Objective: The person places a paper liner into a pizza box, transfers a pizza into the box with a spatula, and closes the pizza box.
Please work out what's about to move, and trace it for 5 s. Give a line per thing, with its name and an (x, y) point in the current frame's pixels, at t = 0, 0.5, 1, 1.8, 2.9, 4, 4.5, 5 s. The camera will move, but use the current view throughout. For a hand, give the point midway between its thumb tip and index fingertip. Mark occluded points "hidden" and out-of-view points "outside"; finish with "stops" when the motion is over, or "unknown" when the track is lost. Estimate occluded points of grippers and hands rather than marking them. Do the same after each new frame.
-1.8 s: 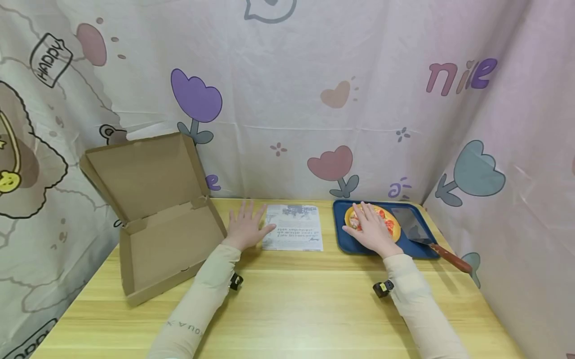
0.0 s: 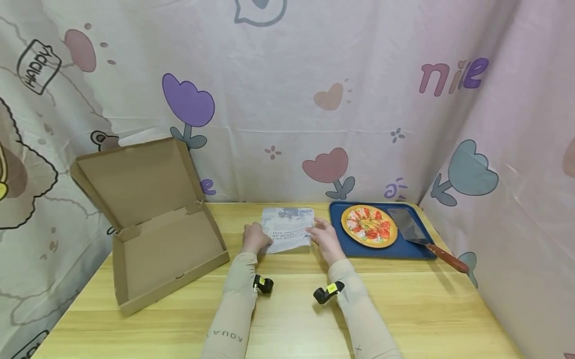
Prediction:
printed white paper liner: (288, 228) (290, 229) (290, 230) (288, 229) (287, 230) (287, 229) (287, 223) (283, 216)
left hand: (261, 238) (260, 236) (260, 235) (251, 219) (174, 213) (94, 253) unknown
right hand: (306, 224) (308, 228) (306, 234) (308, 236) (308, 236) (306, 235) (308, 229) (305, 224)

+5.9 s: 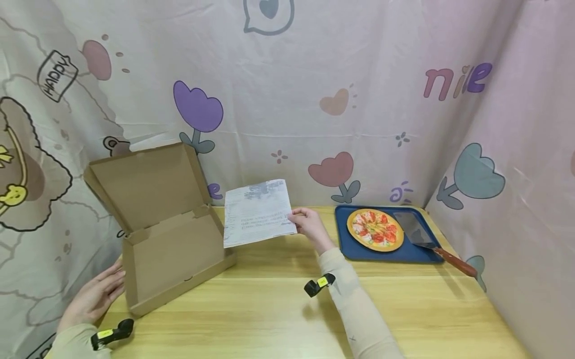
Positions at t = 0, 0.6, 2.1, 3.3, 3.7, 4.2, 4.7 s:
printed white paper liner: (259, 212) (235, 214) (187, 236) (175, 249) stops
right hand: (282, 217) (258, 215) (208, 228) (192, 238) (192, 237) (192, 239) (198, 240)

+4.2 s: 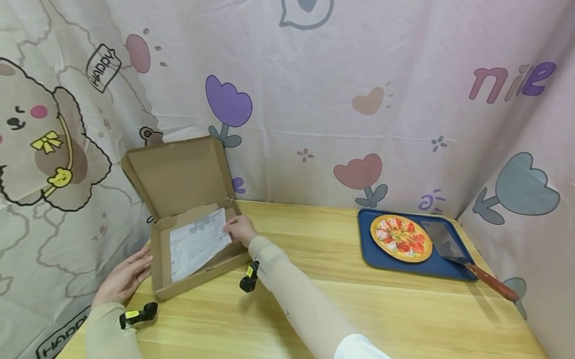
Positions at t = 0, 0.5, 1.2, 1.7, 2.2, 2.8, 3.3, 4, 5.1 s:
right hand: (215, 231) (220, 233) (222, 230) (219, 229) (220, 226) (224, 226) (231, 230) (240, 237) (284, 246)

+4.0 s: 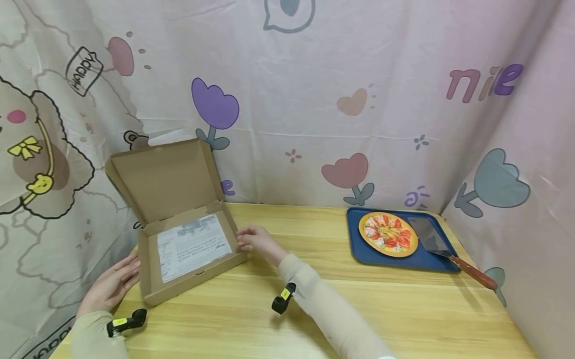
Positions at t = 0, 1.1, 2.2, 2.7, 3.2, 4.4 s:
left hand: (125, 262) (126, 260) (126, 248) (143, 226) (177, 208) (297, 209)
right hand: (230, 239) (275, 246) (335, 238) (367, 231) (403, 228) (441, 240)

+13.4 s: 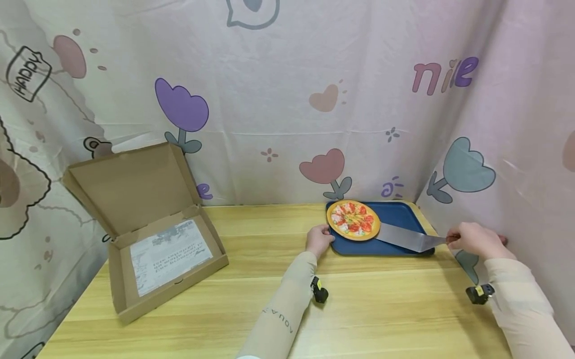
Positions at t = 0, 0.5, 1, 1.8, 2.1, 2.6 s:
metal spatula with wooden handle: (424, 242) (424, 244) (422, 251) (419, 251) (391, 243) (387, 240)
right hand: (449, 248) (449, 246) (445, 257) (436, 260) (409, 254) (401, 250)

